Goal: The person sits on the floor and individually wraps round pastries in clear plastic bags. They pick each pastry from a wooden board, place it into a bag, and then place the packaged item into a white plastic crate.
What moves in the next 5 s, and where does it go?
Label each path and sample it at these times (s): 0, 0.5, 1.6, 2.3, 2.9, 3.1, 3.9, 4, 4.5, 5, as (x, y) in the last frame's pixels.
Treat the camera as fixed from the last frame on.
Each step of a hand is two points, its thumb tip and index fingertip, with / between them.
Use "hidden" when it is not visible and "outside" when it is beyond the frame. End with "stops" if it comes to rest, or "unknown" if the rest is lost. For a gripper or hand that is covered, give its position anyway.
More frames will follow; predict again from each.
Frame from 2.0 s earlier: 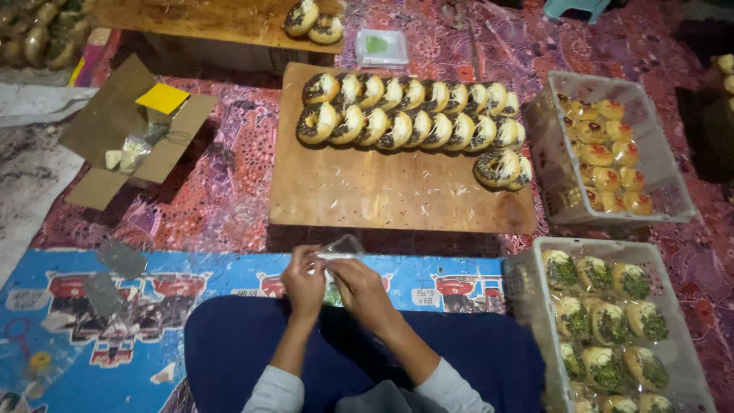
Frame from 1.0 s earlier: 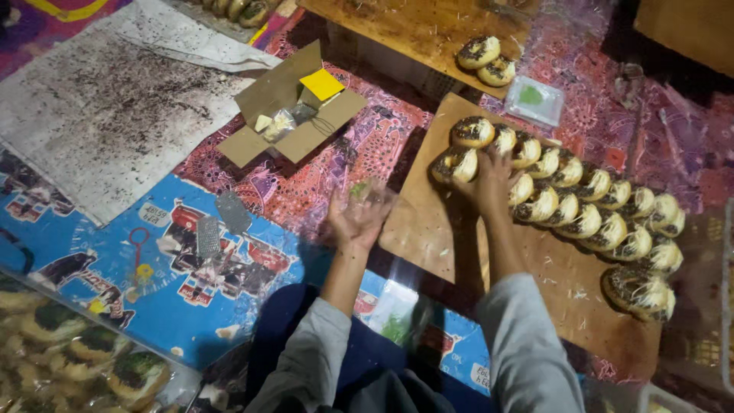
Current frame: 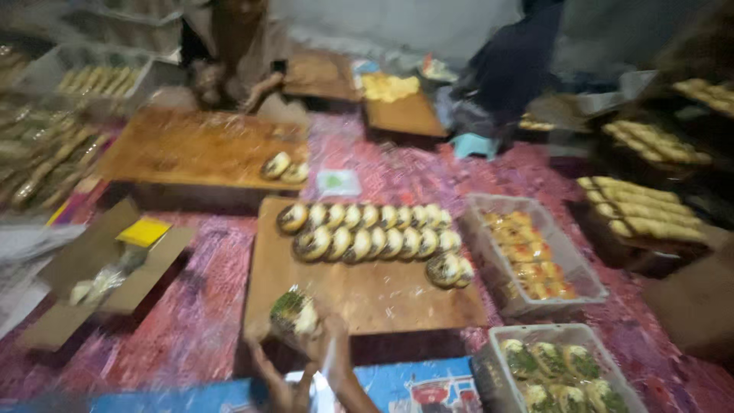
chocolate and cheese ring pastry: (295, 313) outside outside outside outside (360, 387) (393, 405) stops
clear plastic bag with green print: (294, 312) outside outside outside outside (360, 391) (394, 406) stops
clear plastic bag with green print: hidden hidden hidden hidden hidden (319, 389) (312, 387) (320, 391) (323, 334) (259, 306)
left hand: (324, 352)/(301, 310) outside outside outside outside (324, 389)/(317, 381) (295, 373)/(290, 355) (293, 371)/(290, 358) (326, 367)/(323, 358) (246, 306)/(251, 295)
right hand: (307, 322)/(312, 303) outside outside (232, 407)/outside (314, 401)/(318, 391) (366, 371)/(366, 374) (325, 378)/(334, 382) (333, 368)/(345, 380) (319, 365)/(318, 333) (334, 277)/(343, 243)

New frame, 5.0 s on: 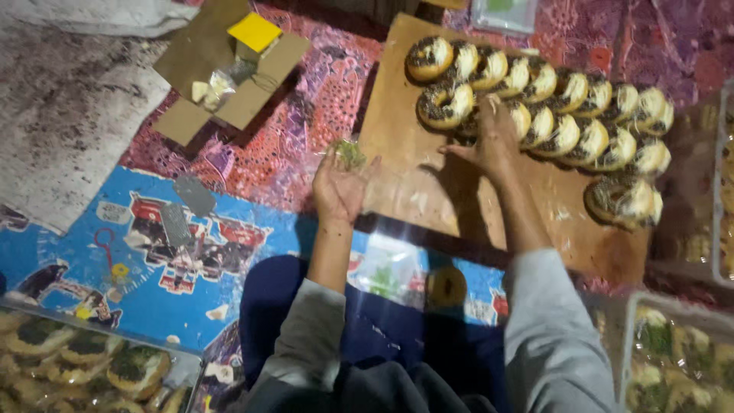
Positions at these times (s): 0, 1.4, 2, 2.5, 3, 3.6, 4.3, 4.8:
chocolate and cheese ring pastry: (445, 106) (350, 263) (264, 370) (290, 308) (291, 337) (411, 294) (456, 308) (456, 308)
clear plastic bag with green print: (347, 162) (348, 268) (262, 367) (288, 307) (290, 337) (410, 295) (456, 309) (456, 309)
clear plastic bag with green print: hidden hidden hidden hidden hidden (398, 271) (413, 276) (405, 279)
left hand: (333, 157)/(340, 145) (365, 305)/(364, 286) (264, 321)/(268, 311) (275, 339)/(263, 329) (257, 328)/(266, 326) (392, 298)/(388, 290) (412, 266)/(403, 262) (394, 257)/(393, 253)
right hand: (444, 150)/(472, 106) (362, 278)/(365, 241) (266, 341)/(243, 328) (324, 318)/(320, 289) (311, 299)/(310, 301) (428, 282)/(430, 274) (424, 271)/(425, 261) (410, 273)/(412, 253)

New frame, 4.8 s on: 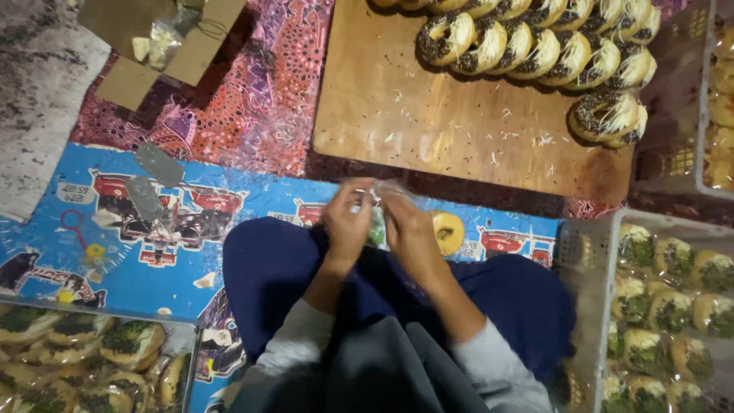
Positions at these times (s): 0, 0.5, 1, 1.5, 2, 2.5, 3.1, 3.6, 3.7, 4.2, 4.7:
chocolate and cheese ring pastry: (446, 38) (446, 38) (425, 123) (421, 174) (428, 162) (420, 148) (423, 159) (389, 155) (394, 158) (318, 209) (262, 301)
clear plastic bag with green print: (380, 206) (351, 132) (328, 110) (334, 125) (339, 137) (354, 144) (351, 149) (383, 153) (392, 159) (319, 210) (260, 292)
left hand: (368, 189)/(366, 184) (345, 120)/(337, 109) (293, 100)/(315, 95) (295, 121)/(326, 109) (304, 139)/(327, 135) (314, 135)/(344, 121) (317, 142)/(342, 135) (367, 159)/(378, 140) (397, 189)/(361, 162) (338, 245)/(337, 231) (249, 272)/(254, 263)
right hand: (384, 201)/(384, 178) (397, 144)/(398, 115) (420, 146)/(444, 99) (414, 200)/(441, 158) (418, 175)/(450, 146) (407, 149)/(406, 136) (421, 181)/(450, 153) (380, 186)/(420, 150) (387, 183)/(423, 147) (340, 228)/(345, 188) (263, 288)/(255, 278)

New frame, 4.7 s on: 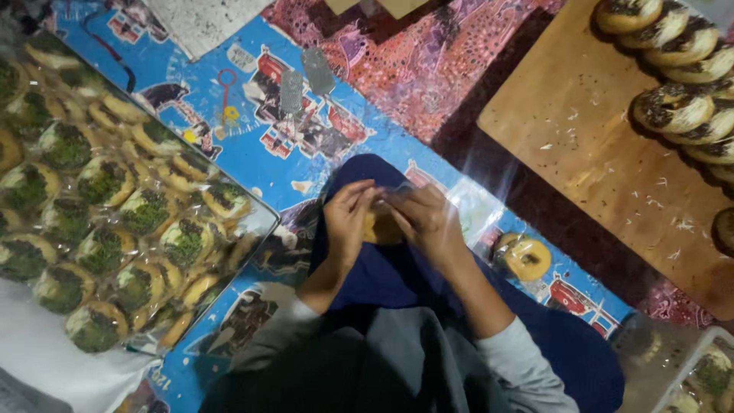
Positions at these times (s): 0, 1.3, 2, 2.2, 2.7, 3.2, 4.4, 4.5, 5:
chocolate and cheese ring pastry: (383, 224) (398, 226) (404, 195) (492, 225) (590, 288) (575, 291) stops
chocolate and cheese ring pastry: (672, 110) (672, 110) (672, 110) (672, 110) (672, 110) (672, 110) (633, 168) (593, 158) (569, 162)
clear plastic bag with green print: (384, 216) (397, 222) (403, 196) (490, 226) (589, 288) (574, 291) stops
clear plastic bag with green print: hidden hidden (521, 201) (521, 201) (511, 209) (549, 179) (562, 95) (566, 98) (596, 113)
left hand: (369, 194)/(375, 189) (361, 192)/(372, 182) (386, 203)/(385, 209) (478, 219)/(475, 213) (484, 203)/(488, 201) (482, 160)/(481, 139) (500, 82)/(529, 82) (506, 89)/(530, 85) (520, 105)/(541, 97)
right hand: (392, 213)/(390, 201) (418, 216)/(409, 198) (436, 205)/(439, 207) (506, 229)/(511, 212) (570, 237)/(584, 231) (526, 191)/(543, 171) (609, 189)/(652, 154) (575, 188)/(623, 152) (553, 195)/(620, 162)

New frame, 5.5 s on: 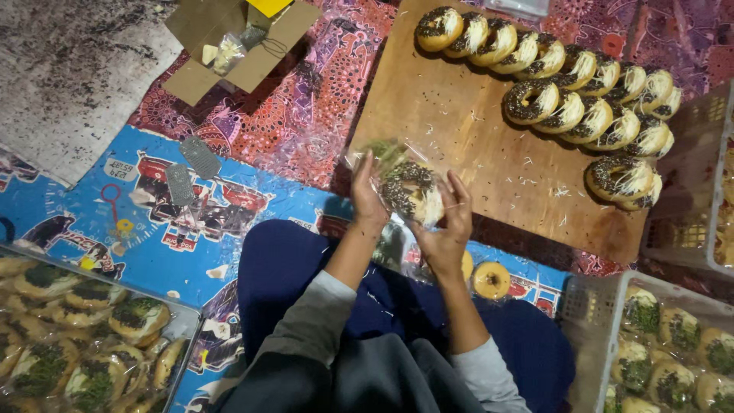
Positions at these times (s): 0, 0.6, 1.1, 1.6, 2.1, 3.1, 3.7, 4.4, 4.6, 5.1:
chocolate and cheese ring pastry: (413, 194) (413, 175) (321, 249) (293, 289) (302, 286) (314, 275) (308, 271) (507, 271) (504, 284) (504, 284)
clear plastic bag with green print: (392, 172) (413, 179) (321, 248) (290, 282) (299, 280) (313, 275) (308, 272) (507, 272) (503, 284) (503, 284)
clear plastic bag with green print: hidden hidden hidden hidden hidden (395, 240) (395, 240) (410, 236) (405, 234) (386, 212)
left hand: (366, 154)/(381, 144) (423, 225)/(424, 211) (303, 249)/(307, 241) (269, 266)/(279, 261) (269, 267)/(281, 262) (264, 258)/(282, 245) (277, 278)/(278, 285) (396, 228)/(401, 222) (397, 232)/(398, 231) (356, 196)/(349, 180)
right hand: (407, 216)/(441, 179) (413, 193)/(440, 162) (335, 251)/(343, 230) (316, 248)/(311, 241) (312, 241)/(307, 231) (341, 263)/(328, 248) (329, 256)/(338, 265) (526, 256)/(535, 253) (450, 223)/(458, 214) (406, 211)/(414, 190)

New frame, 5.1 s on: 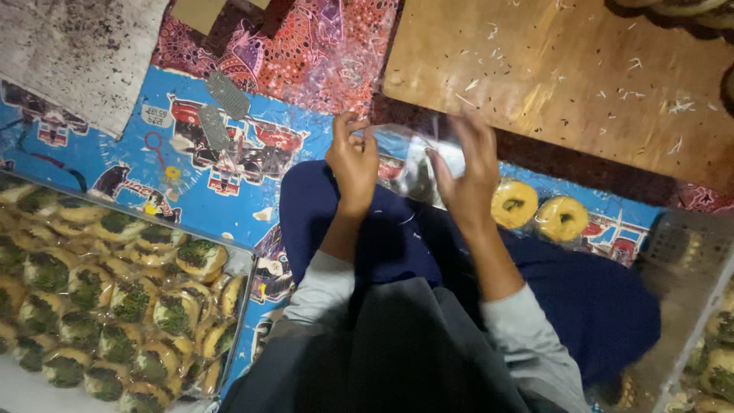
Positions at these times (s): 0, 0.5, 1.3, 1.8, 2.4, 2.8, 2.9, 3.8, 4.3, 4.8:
chocolate and cheese ring pastry: outside outside (527, 91) (459, 101) (358, 197) (314, 254) (306, 252) (318, 243) (326, 241) (323, 218)
clear plastic bag with green print: (401, 155) (458, 119) (421, 48) (453, 105) (359, 202) (312, 250) (304, 246) (316, 244) (324, 238) (322, 218)
left hand: (370, 131)/(360, 112) (430, 93)/(428, 73) (374, 42)/(410, 25) (444, 142)/(436, 101) (351, 210)/(348, 197) (283, 223)/(289, 217) (281, 222)/(293, 215) (289, 242)/(277, 222) (285, 210)/(306, 209) (294, 225)/(299, 236)
right hand: (427, 151)/(437, 124) (440, 162)/(441, 131) (519, 112)/(561, 51) (444, 138)/(497, 90) (376, 202)/(376, 177) (346, 202)/(342, 186) (330, 221)/(325, 213) (342, 236)/(337, 198) (344, 207)/(333, 212) (354, 206)/(363, 213)

